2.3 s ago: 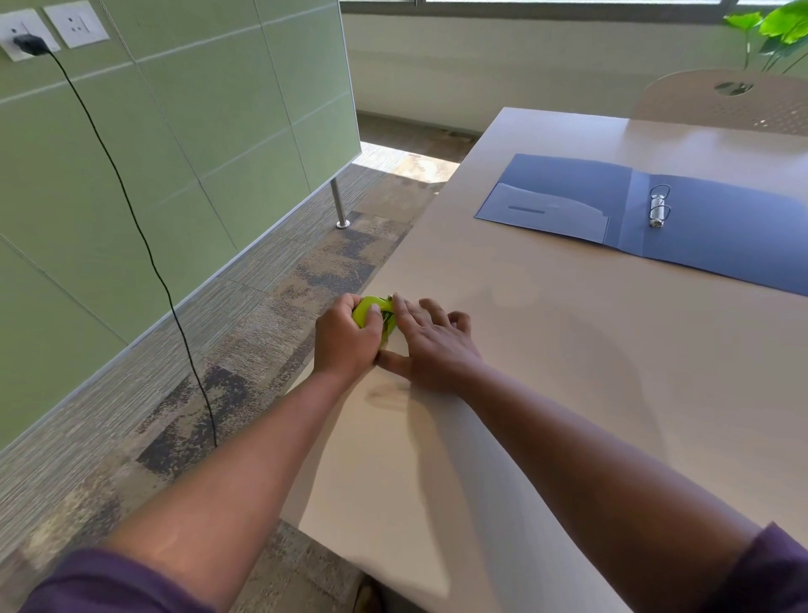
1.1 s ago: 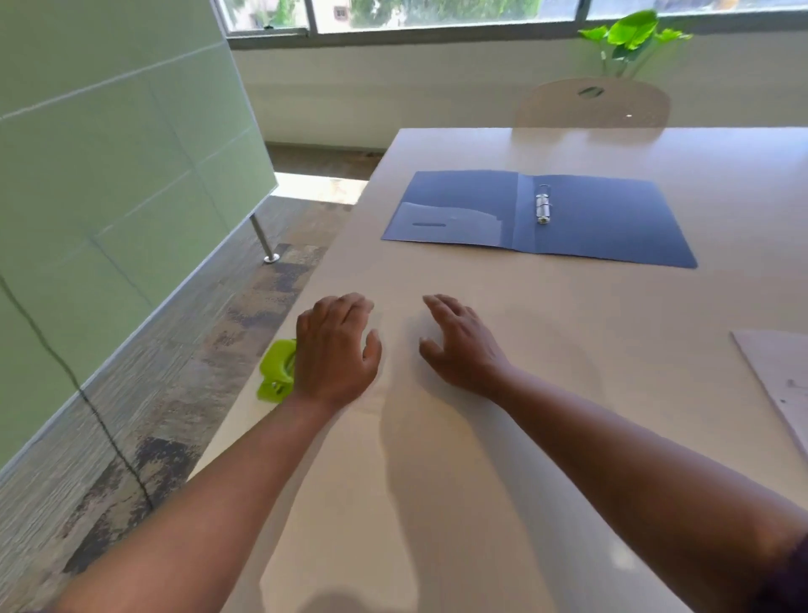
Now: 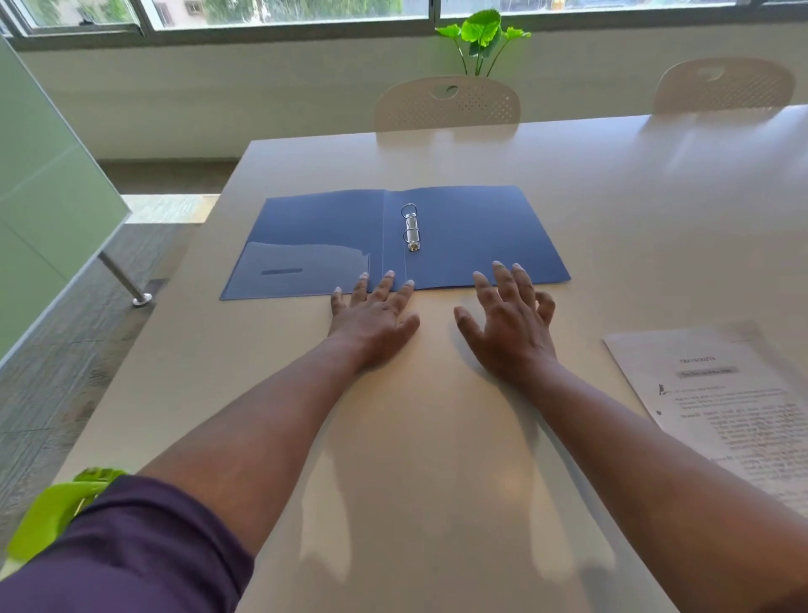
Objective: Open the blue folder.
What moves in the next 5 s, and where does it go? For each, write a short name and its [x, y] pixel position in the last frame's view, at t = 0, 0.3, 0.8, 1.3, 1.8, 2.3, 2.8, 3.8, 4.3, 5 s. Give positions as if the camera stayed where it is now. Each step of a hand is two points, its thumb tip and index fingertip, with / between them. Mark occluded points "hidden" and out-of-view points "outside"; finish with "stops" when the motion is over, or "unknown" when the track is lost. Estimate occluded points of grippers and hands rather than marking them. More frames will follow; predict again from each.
blue ring binder folder: [399, 243] [404, 279] [407, 339] [407, 380] [411, 435] [413, 483] [410, 498] [402, 503] stops
left hand: [413, 311]/[408, 279] [414, 368]/[413, 328] [415, 455]/[420, 401] [422, 491]/[419, 468] [432, 452]/[408, 400] [437, 488]/[412, 423] [435, 504]/[411, 440] [428, 504]/[403, 453] [428, 497]/[404, 449] [424, 501]/[431, 439]
right hand: [461, 309]/[479, 275] [457, 332]/[469, 312] [435, 361]/[449, 330] [434, 378]/[435, 376] [446, 443]/[446, 428] [454, 499]/[454, 476] [440, 495]/[448, 477] [435, 495]/[439, 473] [440, 495]/[455, 453] [444, 492]/[434, 453]

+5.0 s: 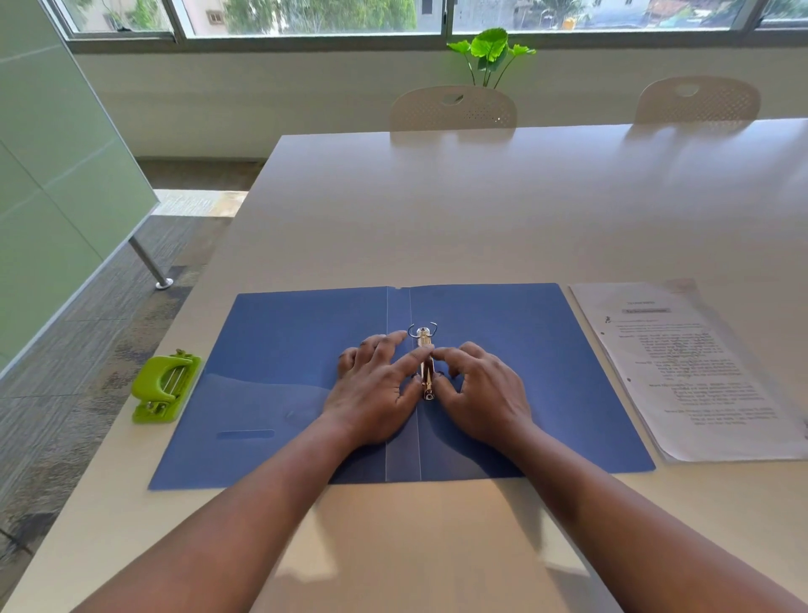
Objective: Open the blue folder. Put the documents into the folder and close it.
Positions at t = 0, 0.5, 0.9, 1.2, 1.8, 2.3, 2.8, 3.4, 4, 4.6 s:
stack of printed documents: [680, 369] [680, 369] [680, 369] [680, 369] [680, 369] [674, 367] [680, 368] [696, 359] [682, 293] [537, 309]
left hand: [420, 375]/[427, 341] [432, 391]/[432, 348] [461, 420]/[433, 360] [466, 424]/[486, 336] [666, 396]/[649, 353] [668, 416]/[637, 374] [665, 418]/[639, 373] [668, 415]/[641, 370] [601, 317]/[579, 274] [476, 313]/[490, 288]
right hand: [434, 368]/[429, 346] [437, 379]/[429, 360] [483, 371]/[498, 349] [501, 385]/[513, 353] [702, 355]/[704, 338] [743, 365]/[769, 365] [760, 366]/[774, 368] [790, 337]/[769, 347] [791, 296]/[776, 300] [606, 317]/[603, 318]

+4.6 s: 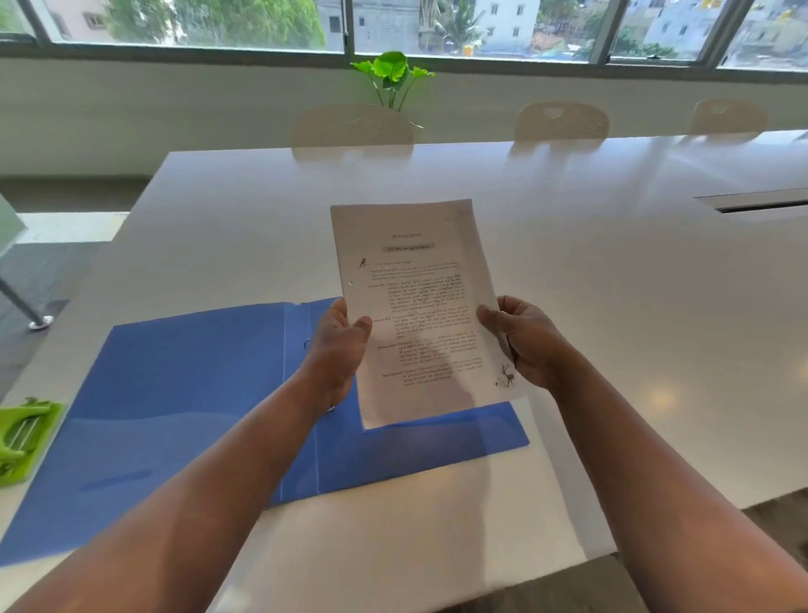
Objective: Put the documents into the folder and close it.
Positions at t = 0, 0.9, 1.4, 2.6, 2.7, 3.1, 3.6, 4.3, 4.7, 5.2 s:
stack of printed documents: [422, 312] [384, 324] [382, 334] [398, 348] [398, 348] [398, 349] [400, 345] [404, 368] [396, 375] [400, 374]
left hand: [366, 322]/[377, 297] [323, 372]/[328, 349] [320, 388]/[323, 357] [323, 364]/[321, 349] [320, 347]/[318, 341] [321, 324]/[320, 334] [325, 326]/[325, 337] [327, 344]/[318, 327] [321, 360]/[313, 334] [295, 395]/[305, 387]
right hand: [480, 314]/[479, 315] [440, 319]/[430, 312] [432, 320]/[424, 313] [445, 339]/[440, 333] [446, 338]/[440, 334] [445, 341]/[439, 336] [445, 338]/[438, 332] [448, 352]/[448, 337] [418, 351]/[432, 318] [330, 391]/[338, 376]

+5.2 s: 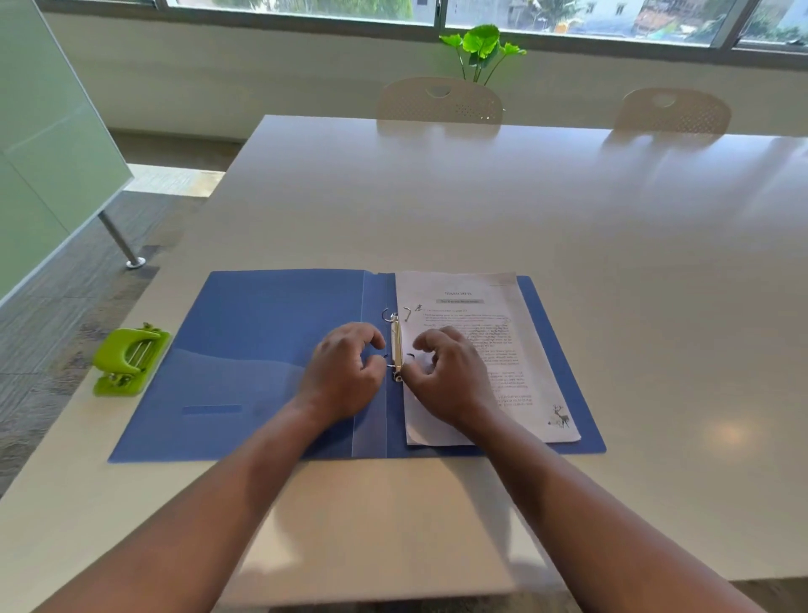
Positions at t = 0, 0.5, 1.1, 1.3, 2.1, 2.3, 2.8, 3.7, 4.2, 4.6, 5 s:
blue ring binder folder: [372, 364] [373, 364] [372, 364] [373, 364] [374, 364] [374, 363] [386, 359] [396, 328] stops
stack of printed documents: [475, 356] [475, 356] [475, 356] [475, 356] [475, 356] [475, 356] [476, 333] [477, 299] [475, 300] [477, 299] [486, 298]
left hand: [373, 360]/[381, 354] [383, 368]/[375, 377] [386, 361]/[378, 371] [386, 361]/[378, 370] [389, 363]/[387, 362] [394, 364]/[387, 363] [414, 351]/[410, 317] [465, 335]/[423, 295] [465, 345]/[416, 292] [464, 348]/[417, 292] [447, 339]/[401, 276]
right hand: [405, 361]/[412, 349] [409, 361]/[416, 370] [411, 359]/[421, 373] [411, 358]/[421, 372] [410, 362]/[420, 376] [410, 362]/[417, 374] [438, 350]/[440, 337] [526, 331]/[567, 321] [527, 336]/[545, 329] [500, 317]/[543, 267] [458, 316]/[494, 240]

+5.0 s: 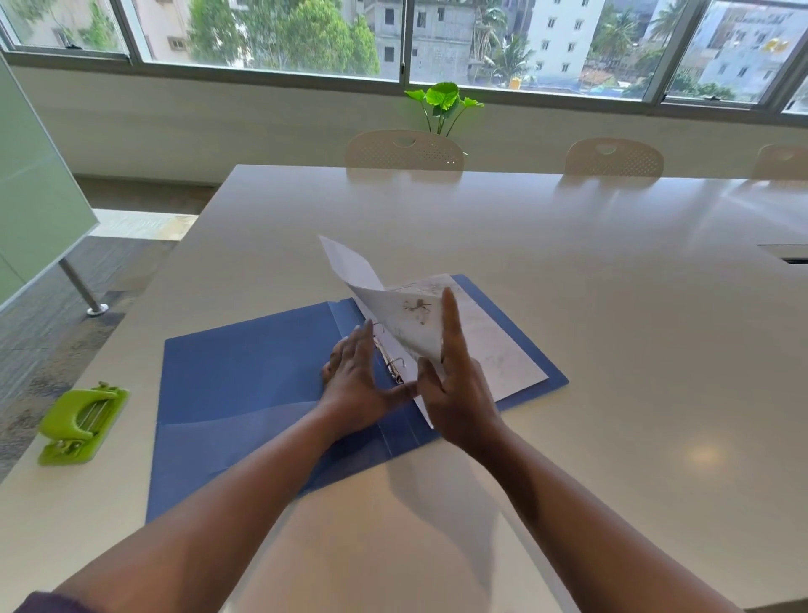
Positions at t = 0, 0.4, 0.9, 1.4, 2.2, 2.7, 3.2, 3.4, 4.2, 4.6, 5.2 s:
stack of printed documents: [448, 344] [402, 348] [393, 361] [387, 365] [387, 365] [384, 369] [381, 363] [385, 363] stops
left hand: [416, 382]/[369, 321] [281, 308]/[324, 307] [275, 360]/[270, 342] [263, 376]/[256, 358] [257, 372]/[236, 335] [236, 334]/[275, 376] [256, 364]/[261, 373] [258, 367]/[260, 378] [264, 373]/[246, 357] [261, 373]/[231, 343] [261, 373]/[248, 347]
right hand: [424, 361]/[452, 288] [375, 401]/[343, 350] [443, 359]/[473, 329] [485, 374]/[540, 364] [480, 346]/[508, 307] [364, 365]/[384, 299] [330, 399]/[342, 345] [422, 353]/[440, 328] [486, 373]/[520, 369] [485, 371]/[503, 341] [483, 375]/[528, 363]

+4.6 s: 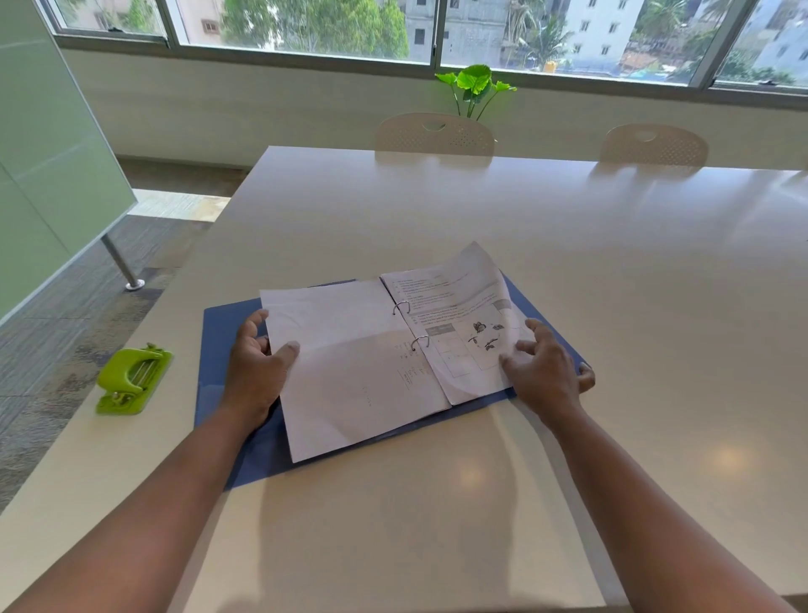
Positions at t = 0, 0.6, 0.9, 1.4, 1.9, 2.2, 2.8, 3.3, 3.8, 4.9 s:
left hand: [293, 343]/[266, 314] [292, 344]/[281, 319] [292, 343]/[290, 323] [287, 330]/[298, 342] [274, 313]/[295, 338] [286, 333]/[287, 343] [286, 344]/[274, 335] [284, 347]/[268, 325] [285, 346]/[270, 324] [286, 345]/[279, 323]
right hand: [509, 353]/[527, 325] [506, 356]/[552, 348] [510, 343]/[524, 313] [432, 328]/[472, 266] [359, 388]/[340, 336] [341, 420]/[337, 356] [511, 356]/[550, 347] [521, 359]/[547, 352] [520, 334]/[558, 314] [533, 300]/[536, 311]

